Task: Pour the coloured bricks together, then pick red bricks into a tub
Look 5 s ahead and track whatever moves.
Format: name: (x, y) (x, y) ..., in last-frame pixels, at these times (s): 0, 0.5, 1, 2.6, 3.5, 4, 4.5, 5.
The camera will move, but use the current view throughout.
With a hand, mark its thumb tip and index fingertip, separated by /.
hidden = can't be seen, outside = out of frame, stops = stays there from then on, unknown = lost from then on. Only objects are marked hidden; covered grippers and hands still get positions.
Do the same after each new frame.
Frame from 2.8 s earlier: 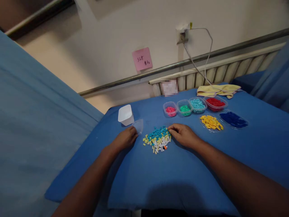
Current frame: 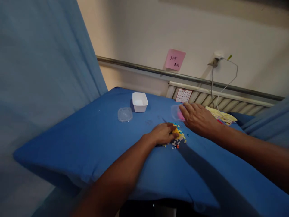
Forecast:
clear plastic lid: (178, 113) (126, 115) (126, 114) (126, 114) hidden hidden hidden hidden
oblong clear plastic lid: (230, 141) (230, 141) (230, 141) (173, 118) (124, 114) (128, 114) stops
small clear square tub: (195, 117) (195, 117) (195, 117) (195, 117) (195, 117) (195, 117) (196, 116) (190, 122)
bunch of dark blue bricks: (230, 141) (230, 141) (230, 141) (173, 128) hidden hidden hidden hidden
right hand: (184, 118)/(178, 109) (124, 118)/(134, 113) (160, 120)/(162, 117) (184, 124)/(174, 116) (119, 116)/(130, 109) (177, 113)/(178, 113) (195, 122)/(198, 124) (192, 132)/(199, 130)

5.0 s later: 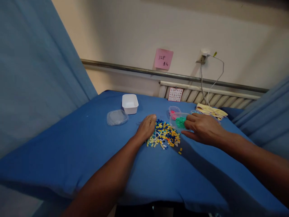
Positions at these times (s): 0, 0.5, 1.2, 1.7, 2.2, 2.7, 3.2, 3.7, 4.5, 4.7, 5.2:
small clear square tub: (180, 122) (173, 124) (173, 121) (139, 118) (157, 112) (157, 109) stops
small clear square tub: (174, 112) (174, 112) (174, 112) (174, 112) (174, 112) (174, 112) (174, 114) (180, 123) (168, 124) (170, 122) (173, 112)
bunch of green bricks: (181, 122) (172, 126) (165, 131) (165, 131) (165, 131) (165, 131) (165, 131) (165, 131) hidden hidden hidden
bunch of pink bricks: (173, 114) (173, 114) (173, 114) (173, 114) (173, 114) (173, 114) (173, 116) (181, 124) (166, 128) (162, 132) hidden
pile of mixed coloured bricks: (164, 135) (164, 135) (164, 135) (170, 143) (167, 137) (164, 136) (167, 135) (163, 136) (163, 136) (163, 136) (167, 135)
left hand: (155, 117)/(157, 116) (154, 116)/(157, 121) (158, 119)/(159, 125) (170, 140)/(170, 129) (169, 141)/(169, 131) (164, 127)/(162, 122) (168, 133)/(164, 139) (155, 116)/(155, 123) (153, 115)/(157, 120) (155, 117)/(158, 121) (174, 143)/(173, 132)
right hand: (182, 132)/(189, 130) (178, 131)/(183, 129) (181, 128)/(182, 130) (144, 126)/(147, 126) (157, 113)/(155, 113) (179, 115)/(180, 114) (176, 119)/(177, 121) (184, 132)/(188, 127) (175, 134)/(176, 126) (177, 132)/(177, 128) (172, 114)/(178, 117)

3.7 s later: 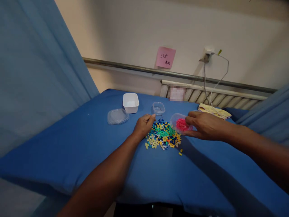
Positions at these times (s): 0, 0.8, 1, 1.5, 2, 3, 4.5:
small clear square tub: (180, 124) (168, 124) (170, 122) (174, 111) (173, 110) stops
bunch of pink bricks: (182, 124) (166, 128) (162, 132) hidden hidden hidden hidden
pile of mixed coloured bricks: (163, 135) (163, 135) (163, 135) (167, 135) (166, 136) (171, 136) (167, 137)
left hand: (155, 116)/(155, 123) (153, 115)/(157, 120) (155, 116)/(158, 121) (174, 144)/(173, 133) (164, 128)/(161, 121) (166, 134)/(167, 129) (168, 129)/(168, 123)
right hand: (184, 133)/(189, 128) (175, 134)/(177, 127) (177, 133)/(177, 129) (173, 114)/(180, 117) (186, 121)/(190, 114) (195, 127)/(192, 126) (196, 123)/(192, 118)

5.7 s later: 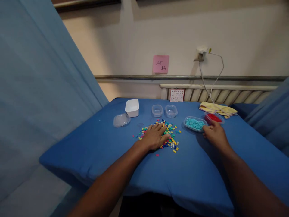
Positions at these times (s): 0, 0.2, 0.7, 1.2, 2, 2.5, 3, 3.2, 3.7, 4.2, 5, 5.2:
oblong clear tub: (195, 124) (190, 126) (167, 125) (168, 121) (158, 126) (162, 121) (166, 120) (166, 121) (183, 124) (191, 121) (188, 116) (188, 116)
bunch of turquoise bricks: (195, 124) (190, 126) (167, 126) (166, 127) (157, 134) (160, 132) (164, 135) (165, 136) (168, 135) hidden hidden hidden
pile of mixed coloured bricks: (162, 134) (157, 134) (163, 138) (164, 138) (161, 139) (161, 139) (162, 138) (162, 138) (161, 138) (157, 134) (154, 136) (156, 136)
left hand: (170, 136)/(167, 127) (177, 146)/(176, 135) (152, 140)/(153, 132) (163, 139)/(159, 127) (146, 134)/(146, 131) (157, 123)/(156, 122) unknown
right hand: (203, 127)/(207, 120) (198, 127)/(199, 122) (173, 119)/(174, 115) (172, 115)/(174, 111) (160, 120)/(162, 120) (166, 116)/(165, 117) (169, 119)/(170, 121) (169, 118)/(169, 120) (193, 118)/(194, 114) (197, 121)/(201, 119) (163, 145)/(157, 127) (159, 141)/(154, 127)

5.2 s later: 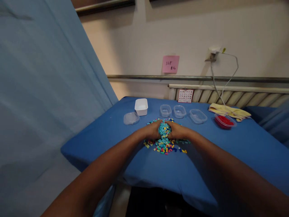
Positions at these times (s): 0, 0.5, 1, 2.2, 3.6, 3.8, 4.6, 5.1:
left hand: (162, 138)/(168, 126) (167, 124)/(167, 111) (157, 149)/(158, 132) (163, 124)/(164, 119) (161, 152)/(153, 129) (162, 140)/(159, 124) (164, 124)/(168, 116) (170, 138)/(172, 132)
right hand: (168, 139)/(162, 125) (167, 124)/(163, 114) (184, 147)/(177, 131) (169, 127)/(163, 121) (170, 155)/(168, 128) (163, 145)/(160, 129) (167, 125)/(165, 116) (171, 144)/(167, 132)

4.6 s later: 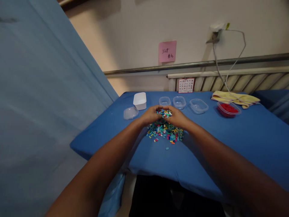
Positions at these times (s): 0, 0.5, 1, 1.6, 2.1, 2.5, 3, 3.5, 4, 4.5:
oblong clear tub: (228, 109) (228, 109) (228, 109) (228, 109) (227, 108) (225, 106) (186, 115) (167, 118) (167, 115) (165, 114)
bunch of red bricks: (228, 109) (228, 109) (228, 109) (228, 109) (226, 107) (225, 106) (186, 115) (166, 121) (166, 123) (167, 125)
pile of mixed coloured bricks: (165, 124) (167, 126) (165, 124) (166, 125) (166, 123) (161, 122) (167, 132) stops
left hand: (161, 118)/(165, 109) (167, 131)/(170, 125) (173, 153)/(167, 128) (156, 121)/(149, 116) (180, 134)/(180, 124) (190, 137)/(190, 129) (160, 118)/(163, 116) (154, 116)/(158, 115) (159, 119)/(163, 117) (158, 118)/(161, 115)
right hand: (164, 118)/(162, 109) (168, 136)/(164, 125) (168, 145)/(164, 129) (194, 112)/(191, 106) unknown

